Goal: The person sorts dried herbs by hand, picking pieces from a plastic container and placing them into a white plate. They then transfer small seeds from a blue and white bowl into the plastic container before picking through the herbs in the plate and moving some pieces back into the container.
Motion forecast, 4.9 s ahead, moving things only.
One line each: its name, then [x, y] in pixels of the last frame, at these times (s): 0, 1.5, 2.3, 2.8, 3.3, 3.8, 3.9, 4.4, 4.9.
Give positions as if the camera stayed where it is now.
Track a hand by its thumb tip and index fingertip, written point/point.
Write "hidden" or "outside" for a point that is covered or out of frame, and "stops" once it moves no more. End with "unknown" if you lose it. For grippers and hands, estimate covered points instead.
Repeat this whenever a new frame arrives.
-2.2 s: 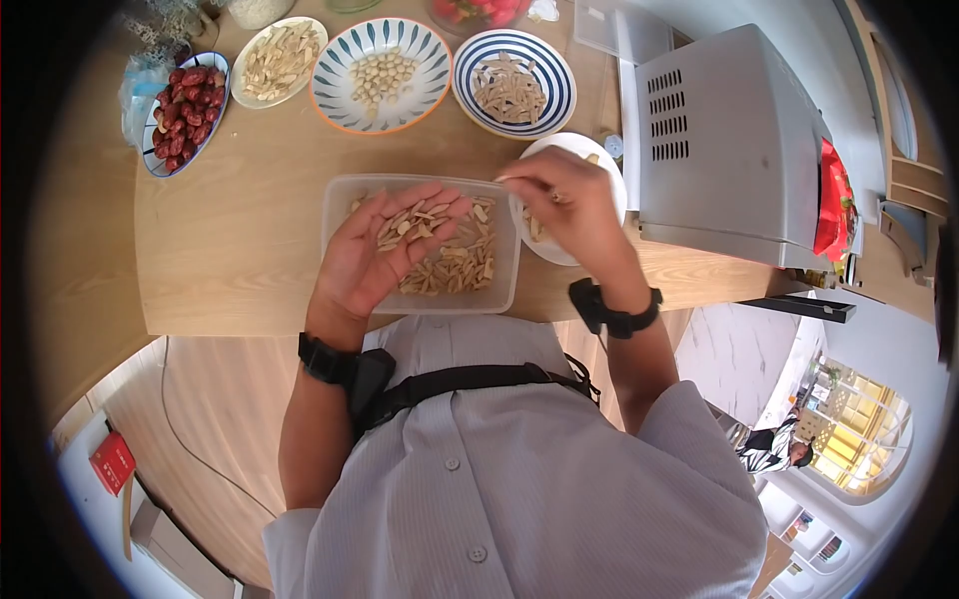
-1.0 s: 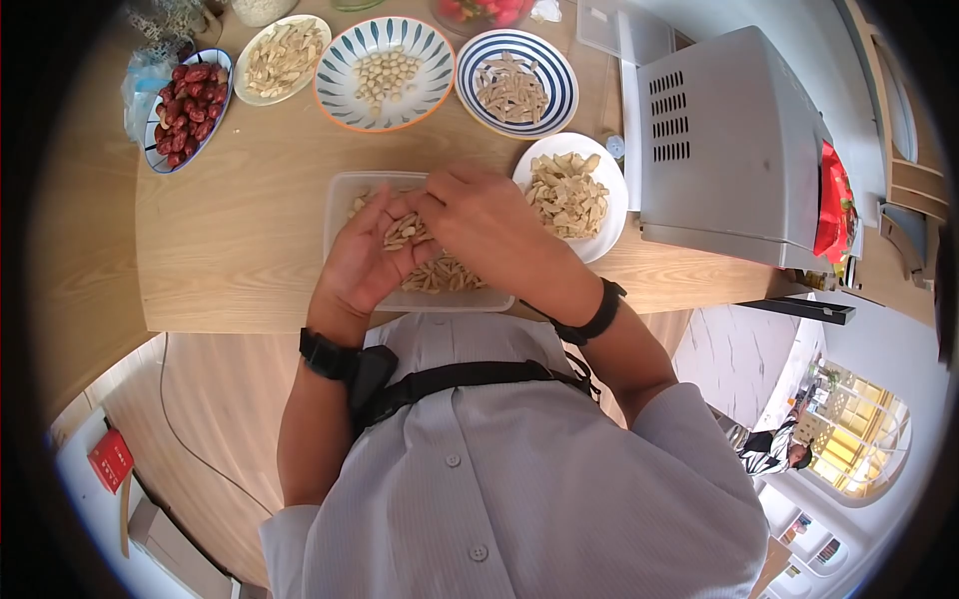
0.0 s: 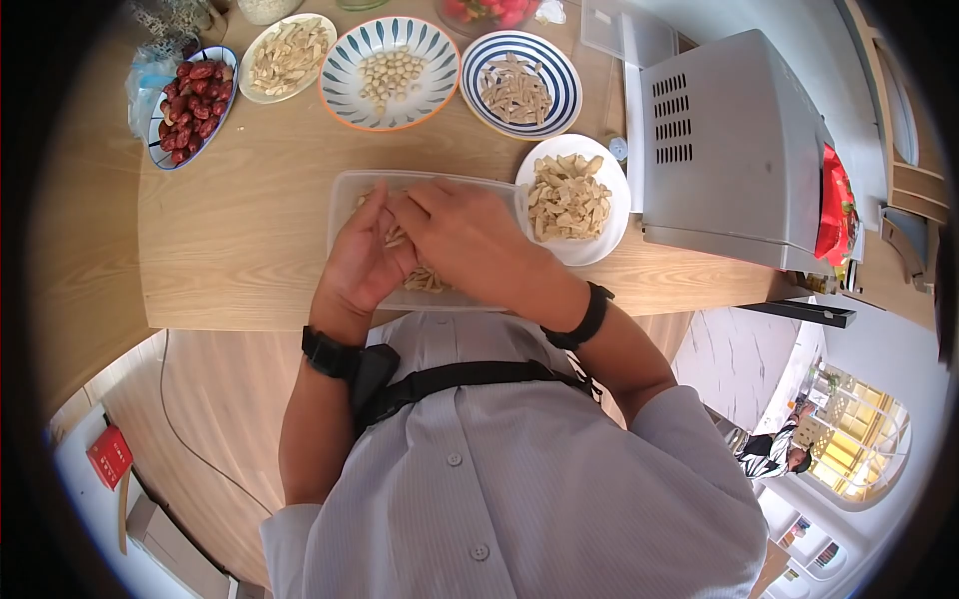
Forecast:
handful of dried herb slices: [394, 235] [399, 237] [403, 226] [401, 226] [410, 223] [407, 228] [403, 231] stops
left hand: [378, 183]/[425, 187] [380, 187]/[426, 189] [376, 181]/[435, 185] [380, 182]/[434, 186] [393, 181]/[445, 187] [379, 186]/[431, 189] [378, 186]/[426, 189] [377, 181]/[431, 190] [378, 185]/[421, 187]
right hand: [427, 240]/[408, 212] [430, 238]/[414, 222] [433, 243]/[429, 219] [437, 225]/[431, 209] [595, 192]/[592, 181] [434, 246]/[418, 204] [432, 247]/[413, 208] [441, 238]/[423, 214] [434, 235]/[423, 216]

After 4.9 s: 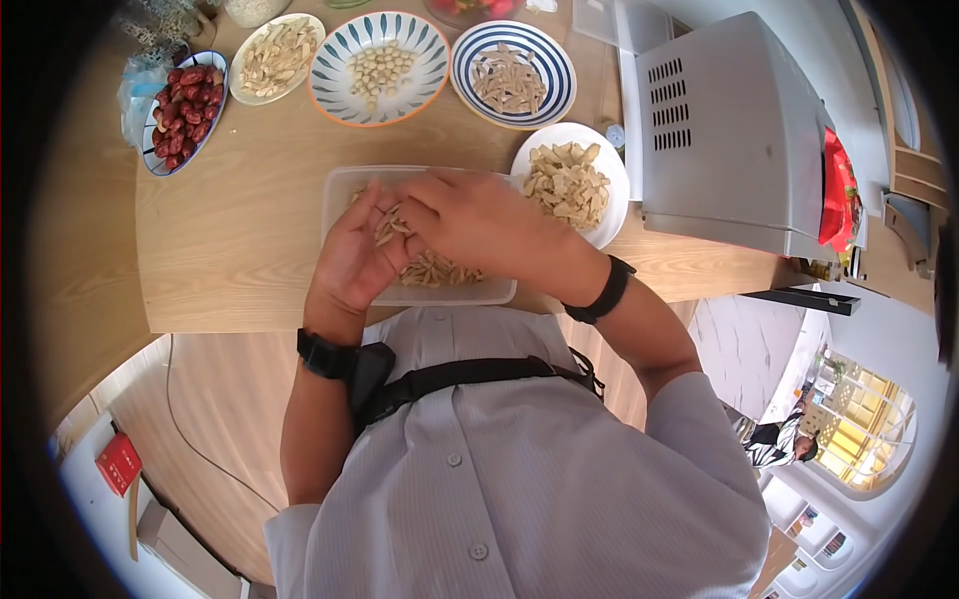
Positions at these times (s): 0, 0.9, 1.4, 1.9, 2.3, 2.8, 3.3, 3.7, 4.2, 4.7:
handful of dried herb slices: [393, 225] [393, 216] [369, 230] hidden hidden hidden hidden [403, 218] [404, 217] hidden
left hand: [370, 181]/[414, 181] [348, 170]/[422, 176] [344, 174]/[400, 176] [374, 185]/[408, 183] [374, 185]/[406, 186] [369, 181]/[408, 185] [368, 172]/[428, 175] [380, 177]/[435, 169] [399, 192]/[434, 169] [339, 169]/[419, 173]
right hand: [428, 229]/[415, 210] [430, 227]/[424, 199] [387, 232]/[383, 215] [410, 243]/[400, 219] [399, 241]/[384, 226] [396, 237]/[391, 227] [431, 216]/[425, 205] [501, 79]/[498, 71] [513, 72]/[510, 55] [423, 223]/[404, 203]

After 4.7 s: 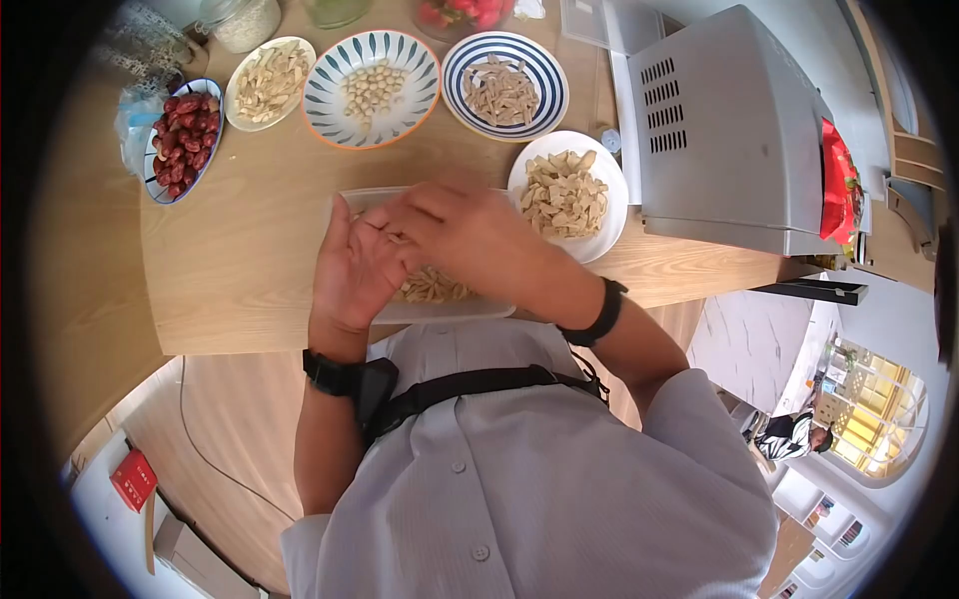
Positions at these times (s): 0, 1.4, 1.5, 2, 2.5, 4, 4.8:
clear plastic container: [424, 255] [424, 255] [424, 255] [422, 254] [381, 243] [387, 252] [384, 256]
handful of dried herb slices: hidden hidden hidden hidden hidden [403, 292] [370, 255]
left hand: [337, 195]/[415, 196] [251, 234]/[296, 188] [236, 239]/[273, 192] [337, 254]/[340, 214] [303, 260]/[281, 196] [303, 233]/[310, 205] [356, 213]/[393, 216]
right hand: [422, 245]/[402, 227] [504, 213]/[492, 191] [511, 241]/[496, 217] [505, 287]/[496, 253] [472, 282]/[457, 250] [413, 285]/[403, 278] [377, 269]/[358, 256]

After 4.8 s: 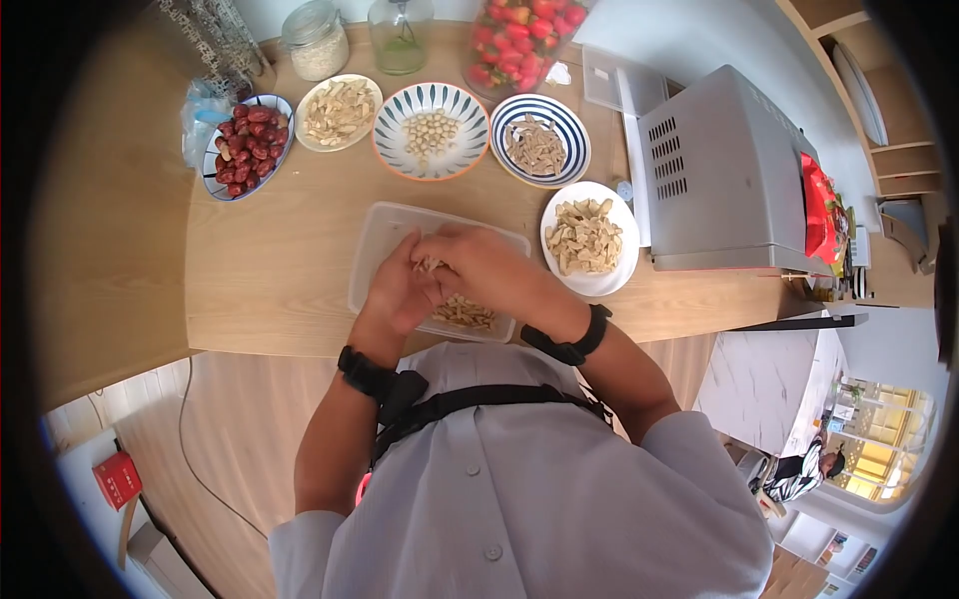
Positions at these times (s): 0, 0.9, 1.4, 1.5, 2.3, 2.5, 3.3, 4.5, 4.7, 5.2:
left hand: [418, 231]/[450, 237] [422, 227]/[449, 225] [426, 232]/[452, 230] [425, 231]/[454, 230] [430, 238]/[459, 236] [428, 236]/[460, 234] [420, 227]/[461, 222] [413, 231]/[437, 231] stops
right hand: [439, 275]/[424, 262] [472, 247]/[450, 220] [471, 257]/[453, 233] [472, 254]/[455, 234] [470, 266]/[467, 242] [481, 253]/[471, 237] [547, 143]/[544, 135] [435, 280]/[429, 267] [440, 282]/[430, 268] [445, 282]/[436, 271]

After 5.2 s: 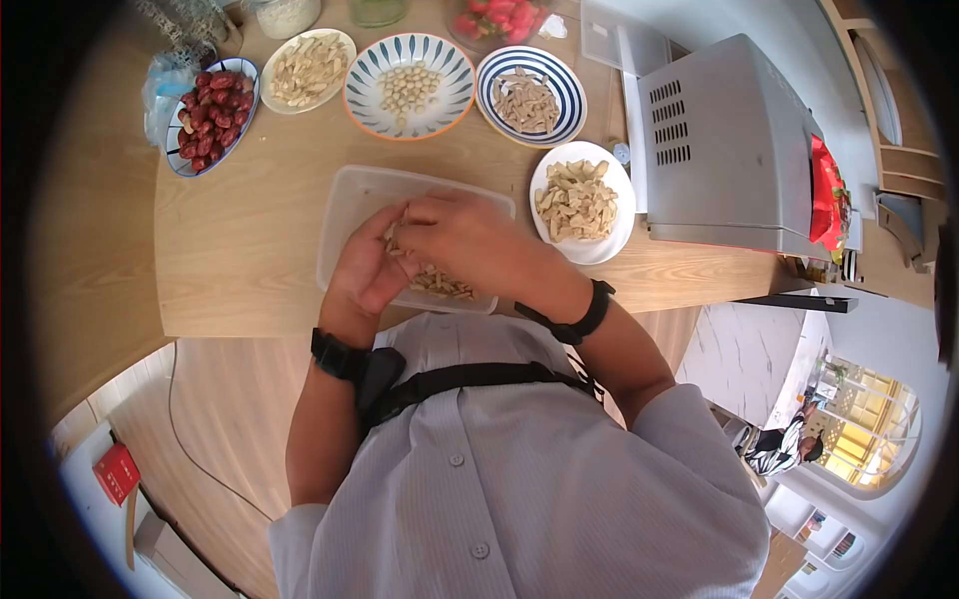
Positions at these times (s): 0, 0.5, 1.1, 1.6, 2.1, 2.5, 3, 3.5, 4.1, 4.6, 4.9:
handful of dried herb slices: [394, 241] [411, 235] [416, 236] [419, 233] [418, 233] [417, 230] [415, 229] [413, 226] [396, 228] stops
left hand: [396, 205]/[421, 201] [401, 203]/[433, 200] [405, 204]/[440, 202] [406, 202]/[440, 204] [407, 203]/[443, 207] [406, 199]/[447, 202] [402, 199]/[443, 202] [396, 197]/[439, 191] [391, 200]/[426, 191] stops
right hand: [424, 255]/[414, 243] [428, 221]/[416, 209] [433, 216]/[425, 207] [439, 210]/[434, 198] [448, 213]/[438, 202] [481, 164]/[475, 160] [515, 121]/[510, 117] [544, 94]/[536, 83] [426, 246]/[415, 229] [423, 255]/[409, 245] [429, 248]/[422, 236]

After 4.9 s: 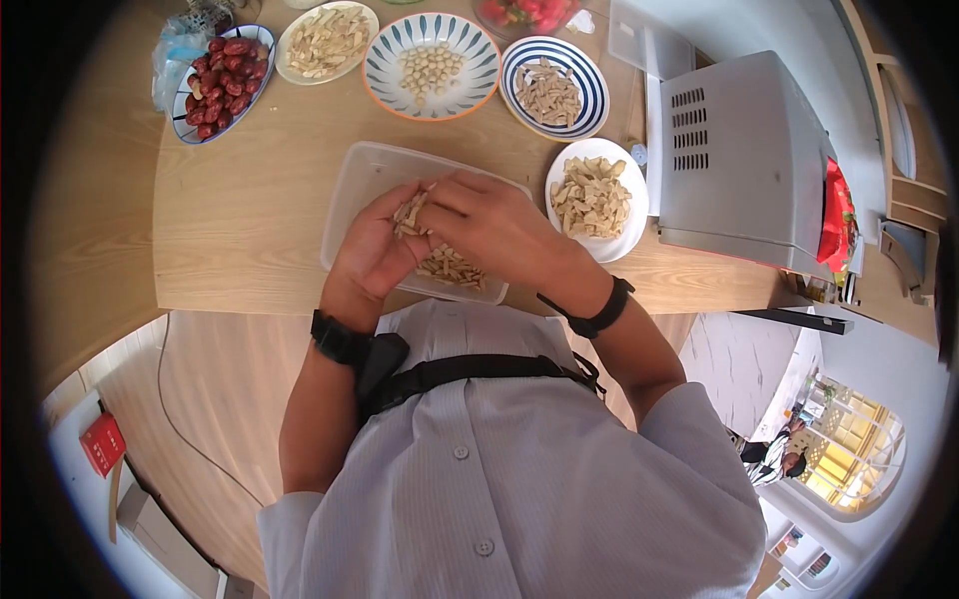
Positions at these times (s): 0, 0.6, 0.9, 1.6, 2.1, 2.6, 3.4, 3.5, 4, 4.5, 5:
handful of dried herb slices: [409, 214] [418, 216] [429, 215] [437, 209] [435, 208] [434, 209] [417, 209] stops
left hand: [411, 183]/[438, 180] [417, 183]/[449, 182] [416, 184]/[451, 185] [423, 180]/[471, 181] [422, 178]/[469, 178] [419, 177]/[466, 177] [410, 180]/[440, 176] [409, 182]/[439, 177] [412, 184]/[440, 181] [410, 182]/[454, 178] [411, 181]/[454, 177]
right hand: [443, 234]/[437, 221] [454, 236]/[445, 220] [471, 216]/[464, 203] [554, 120]/[555, 111] [567, 94]/[563, 91] [591, 90]/[587, 76] [453, 227]/[445, 207] [452, 227]/[439, 207] [453, 235]/[444, 214] [449, 235]/[440, 217] [452, 235]/[445, 222]

